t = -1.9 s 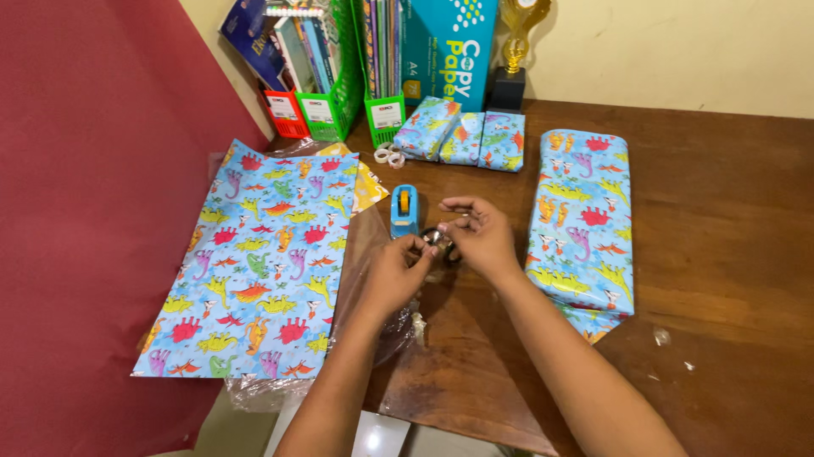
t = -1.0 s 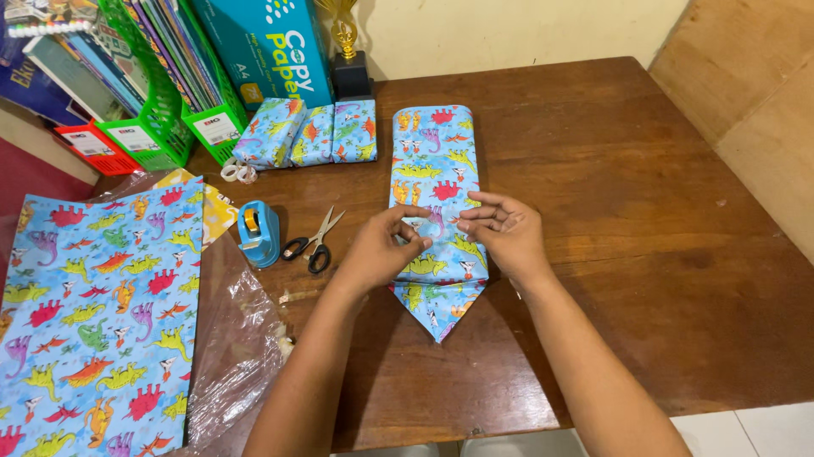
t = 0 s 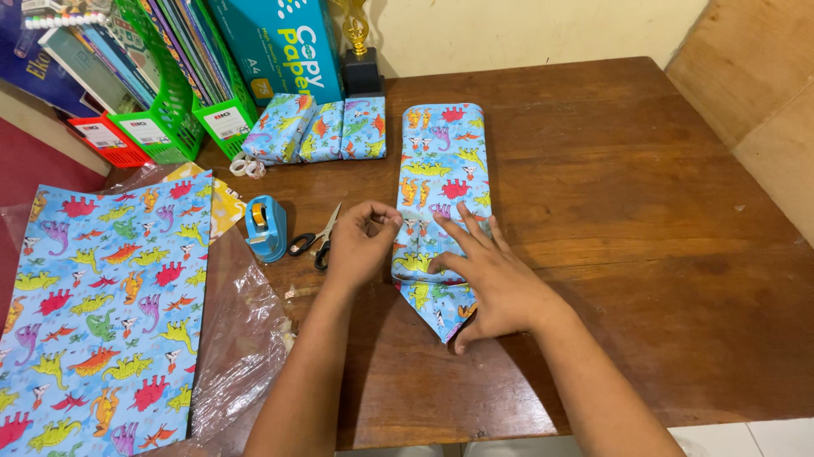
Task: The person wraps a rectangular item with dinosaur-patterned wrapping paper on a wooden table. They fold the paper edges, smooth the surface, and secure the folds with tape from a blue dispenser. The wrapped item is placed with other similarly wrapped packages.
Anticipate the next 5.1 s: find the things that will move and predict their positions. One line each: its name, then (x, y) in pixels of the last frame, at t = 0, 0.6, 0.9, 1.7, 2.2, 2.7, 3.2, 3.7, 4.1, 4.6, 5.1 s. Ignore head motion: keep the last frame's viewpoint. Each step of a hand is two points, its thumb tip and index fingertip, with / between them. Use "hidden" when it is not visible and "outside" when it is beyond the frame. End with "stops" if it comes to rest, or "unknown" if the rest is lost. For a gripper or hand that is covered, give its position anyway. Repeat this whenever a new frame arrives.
strip of clear tape: (415, 221) (422, 223) (432, 232) (431, 237) (435, 235) (445, 245) (445, 251) (446, 245) (443, 249) stops
left hand: (398, 220)/(397, 220) (401, 220)/(398, 220) (422, 231)/(416, 232) (423, 234)/(415, 238) (430, 234)/(413, 244) (442, 245)/(424, 251) (432, 253)/(430, 250) (430, 250)/(429, 249) (425, 255)/(419, 234) (422, 252)/(410, 229) (425, 257)/(410, 233)
right hand: (462, 351)/(432, 269) (449, 259)/(456, 255) (446, 257)/(460, 240) (449, 263)/(440, 243) (448, 265)/(444, 239) (444, 268)/(450, 249) (459, 255)/(463, 245) (468, 251)/(461, 244) (469, 252)/(467, 248) (468, 249)/(473, 260) (464, 253)/(472, 252)

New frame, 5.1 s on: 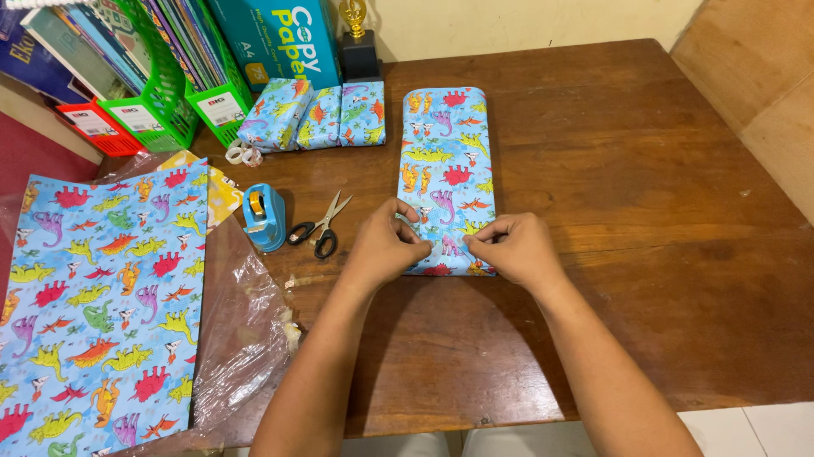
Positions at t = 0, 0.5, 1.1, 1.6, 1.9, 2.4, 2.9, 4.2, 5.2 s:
long package in blue dinosaur wrapping paper: (446, 182) (448, 182) (446, 182) (447, 181) (449, 179) (511, 112) (571, 129) (454, 239) (444, 214)
left hand: (429, 246)/(412, 222) (430, 247)/(410, 220) (431, 233)/(391, 224) (430, 240)/(402, 220) (431, 243)/(399, 218) (415, 223)/(398, 172) (444, 222)/(443, 209) (415, 208)/(401, 185) (437, 246)/(414, 187)
right hand: (468, 242)/(475, 242) (466, 246)/(477, 245) (467, 234)/(504, 214) (460, 241)/(503, 200) (465, 246)/(479, 218) (478, 225)/(483, 196) (499, 203)/(507, 180) (493, 214)/(488, 194) (447, 265)/(444, 214)

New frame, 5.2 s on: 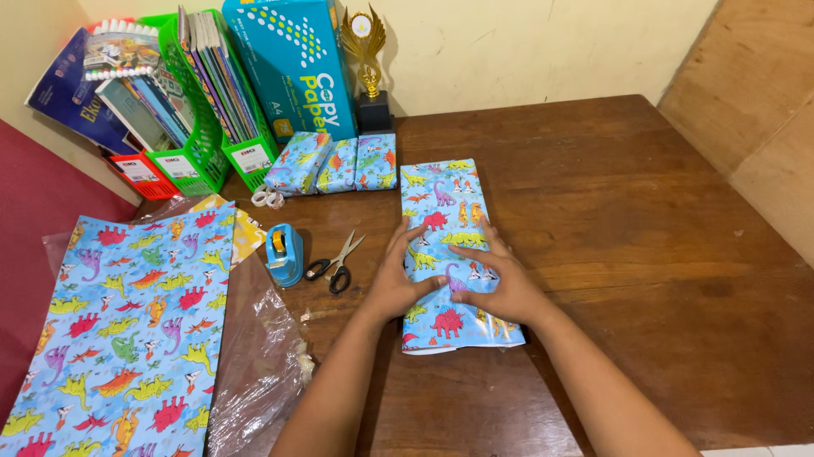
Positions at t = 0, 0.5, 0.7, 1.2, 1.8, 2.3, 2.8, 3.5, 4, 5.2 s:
long package in blue dinosaur wrapping paper: (453, 251) (453, 247) (451, 246) (451, 245) (451, 242) (450, 240) (453, 244) (464, 246) (471, 243) (477, 242)
left hand: (446, 282)/(425, 227) (446, 294)/(439, 246) (444, 297)/(440, 246) (449, 310)/(442, 245) (442, 290)/(425, 227) (449, 303)/(395, 233) (444, 309)/(403, 228) (433, 296)/(412, 234) (408, 278)/(397, 272) (406, 278)/(401, 271)
right hand: (456, 299)/(453, 251) (455, 293)/(452, 252) (462, 304)/(452, 249) (465, 306)/(457, 243) (455, 308)/(460, 236) (471, 285)/(458, 242) (466, 294)/(468, 243) (428, 282)/(402, 241) (422, 270)/(412, 242) (426, 268)/(414, 244)

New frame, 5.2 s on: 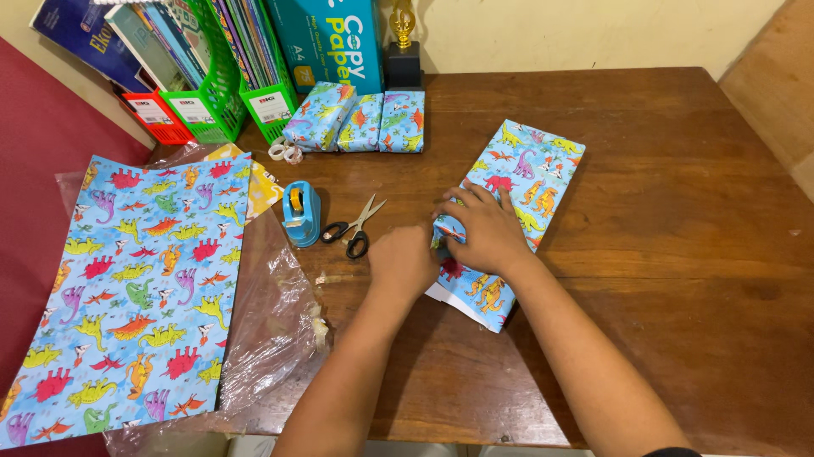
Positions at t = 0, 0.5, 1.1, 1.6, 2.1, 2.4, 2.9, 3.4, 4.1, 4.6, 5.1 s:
left hand: (428, 251)/(423, 242) (441, 258)/(428, 255) (422, 267)/(419, 253) (435, 250)/(419, 251) (431, 242)/(423, 240) (433, 242)/(425, 236) (437, 257)/(438, 249) (456, 264)/(445, 254) (432, 242)/(436, 209) (441, 244)/(449, 226) (440, 240)/(448, 223)
right hand: (451, 243)/(441, 216) (448, 241)/(439, 213) (444, 244)/(441, 214) (444, 242)/(440, 213) (443, 242)/(440, 213) (444, 240)/(439, 213) (442, 238)/(438, 214) (443, 234)/(437, 215) (451, 249)/(457, 195) (448, 256)/(469, 214) (440, 274)/(465, 275)

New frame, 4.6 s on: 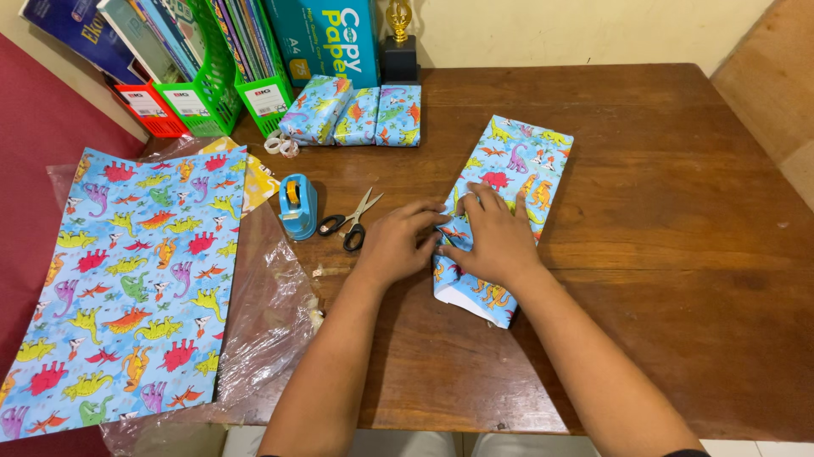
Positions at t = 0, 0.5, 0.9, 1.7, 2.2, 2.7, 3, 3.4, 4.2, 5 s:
long package in blue dinosaur wrapping paper: (504, 215) (501, 213) (500, 212) (495, 212) (490, 212) (489, 212) (490, 212) (490, 212) (495, 211) (481, 205)
left hand: (436, 238)/(445, 220) (435, 235)/(443, 217) (440, 237)/(448, 221) (453, 254)/(446, 228) (456, 255)/(446, 224) (452, 264)/(447, 223) (451, 266)/(441, 204) (453, 267)/(442, 204) (442, 256)/(442, 207) (440, 240)/(440, 214)
right hand: (444, 250)/(465, 209) (436, 268)/(460, 269) (450, 279)/(467, 277) (475, 228)/(485, 190) (461, 268)/(463, 202) (451, 260)/(462, 201) (444, 252)/(462, 200) (446, 254)/(462, 201) (453, 249)/(467, 196) (463, 254)/(464, 198)

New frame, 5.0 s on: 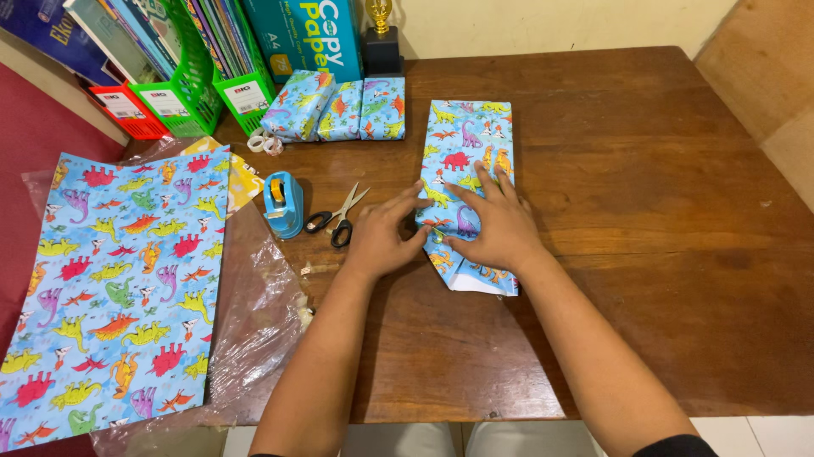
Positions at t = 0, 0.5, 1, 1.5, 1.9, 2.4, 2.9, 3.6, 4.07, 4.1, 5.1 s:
long package in blue dinosaur wrapping paper: (468, 194) (467, 195) (467, 195) (467, 196) (468, 198) (469, 198) (470, 201) (468, 195) (468, 194) (469, 194) (450, 183)
left hand: (428, 231)/(427, 205) (441, 237)/(430, 198) (424, 229)/(430, 185) (429, 226)/(433, 183) (438, 234)/(431, 186) (441, 234)/(432, 188) (436, 233)/(433, 207) (444, 236)/(432, 202) (445, 235)/(434, 203) (447, 236)/(433, 202) (467, 265)/(448, 247)
right hand: (451, 244)/(451, 188) (451, 241)/(446, 188) (453, 240)/(448, 188) (453, 241)/(448, 189) (453, 241)/(448, 189) (454, 243)/(449, 190) (455, 244)/(449, 191) (535, 231)/(492, 215) (520, 246)/(484, 240) (519, 247)/(484, 240) (475, 252)/(462, 248)

